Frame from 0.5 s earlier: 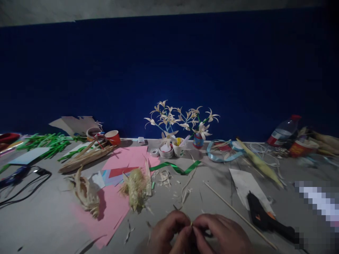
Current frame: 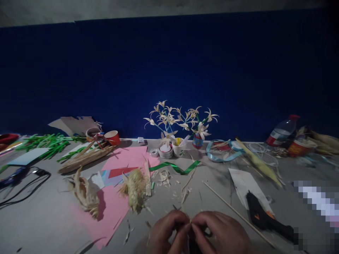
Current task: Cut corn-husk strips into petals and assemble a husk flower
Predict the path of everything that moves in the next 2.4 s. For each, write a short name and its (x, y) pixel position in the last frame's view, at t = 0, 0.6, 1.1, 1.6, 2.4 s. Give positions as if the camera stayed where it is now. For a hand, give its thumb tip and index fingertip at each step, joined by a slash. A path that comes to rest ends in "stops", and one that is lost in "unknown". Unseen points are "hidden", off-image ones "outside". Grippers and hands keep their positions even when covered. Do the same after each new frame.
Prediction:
left hand: (189, 222)/(189, 235) (190, 219)/(187, 226) (193, 222)/(190, 231) (194, 221)/(189, 229) (190, 215)/(188, 226)

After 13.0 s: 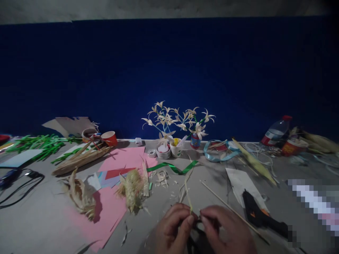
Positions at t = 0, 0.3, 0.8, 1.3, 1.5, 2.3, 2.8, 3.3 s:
narrow pale corn-husk strip: (190, 202) (195, 215) (195, 216) (195, 217) (195, 217) (197, 215) stops
left hand: (196, 218)/(199, 225) (196, 224)/(201, 232) (195, 224)/(200, 234) (195, 225)/(199, 236) (194, 223)/(196, 235) (197, 221)/(195, 217) (197, 221)/(198, 223) (195, 218)/(195, 223)
right hand: (203, 217)/(199, 220) (205, 208)/(192, 210) (201, 210)/(199, 216) (203, 217)/(200, 224) (202, 220)/(201, 226) (202, 220)/(203, 226) (201, 218)/(203, 227) (201, 217)/(202, 224)

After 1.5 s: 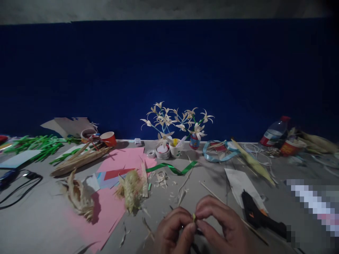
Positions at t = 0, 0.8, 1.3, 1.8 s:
left hand: (193, 224)/(196, 235) (196, 222)/(194, 217) (196, 222)/(197, 224) (194, 219)/(194, 223)

